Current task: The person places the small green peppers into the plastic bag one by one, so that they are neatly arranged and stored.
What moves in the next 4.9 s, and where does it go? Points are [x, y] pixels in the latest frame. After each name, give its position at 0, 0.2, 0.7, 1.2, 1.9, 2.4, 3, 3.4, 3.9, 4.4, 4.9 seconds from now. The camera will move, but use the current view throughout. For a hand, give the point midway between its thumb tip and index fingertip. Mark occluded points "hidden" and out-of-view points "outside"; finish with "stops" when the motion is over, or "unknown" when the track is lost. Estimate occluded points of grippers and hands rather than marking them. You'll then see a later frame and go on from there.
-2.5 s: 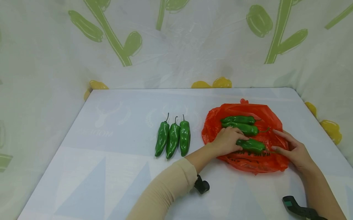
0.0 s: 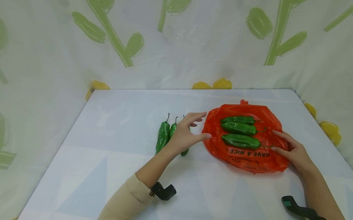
small green pepper: [163, 137] [163, 137] [163, 137] [163, 137] [162, 137] [159, 130] [159, 126] [159, 125] [172, 122] [193, 123] [218, 126]
left hand: [209, 124] [196, 123] [168, 119] [163, 125] [163, 130] [161, 129] [161, 125] [161, 124] [174, 122] [196, 122] [221, 127]

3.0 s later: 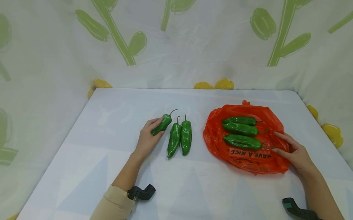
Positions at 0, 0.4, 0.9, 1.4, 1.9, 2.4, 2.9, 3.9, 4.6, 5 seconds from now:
small green pepper: [161, 126] [161, 124] [174, 122] [195, 123] [220, 127] [243, 133] [250, 145] [251, 151] [248, 152] [247, 152]
left hand: [163, 125] [163, 124] [176, 122] [198, 122] [223, 127] [246, 135] [252, 146] [250, 153] [244, 145] [235, 139]

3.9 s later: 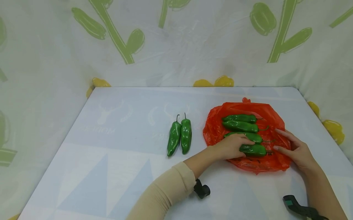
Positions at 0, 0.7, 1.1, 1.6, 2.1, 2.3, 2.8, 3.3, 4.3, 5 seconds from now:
small green pepper: [174, 138] [174, 138] [174, 138] [174, 138] [174, 138] [174, 138] [174, 138] [174, 138] [174, 131] [172, 128]
left hand: [251, 151] [245, 143] [235, 137] [221, 131] [203, 125] [194, 123] [177, 123] [173, 127] [173, 130] [171, 127]

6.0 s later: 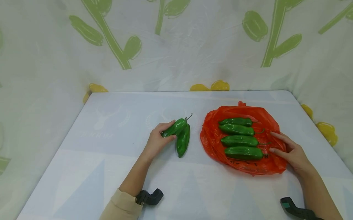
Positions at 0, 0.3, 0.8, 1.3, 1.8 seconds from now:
small green pepper: [174, 128] [179, 126] [192, 125] [204, 123] [223, 122]
left hand: [174, 129] [180, 127] [193, 126] [205, 123] [223, 122]

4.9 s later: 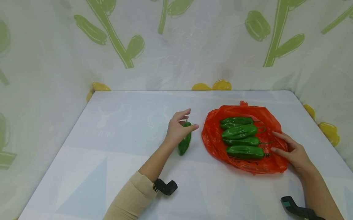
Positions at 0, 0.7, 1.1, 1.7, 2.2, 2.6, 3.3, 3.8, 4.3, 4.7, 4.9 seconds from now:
small green pepper: [185, 138] [185, 138] [185, 135] [186, 132] [189, 129] [198, 127] [222, 127] [244, 134] [250, 140] stops
left hand: [194, 117] [183, 126] [187, 130] [189, 131] [192, 129] [200, 127] [227, 127] [247, 135] [253, 142] stops

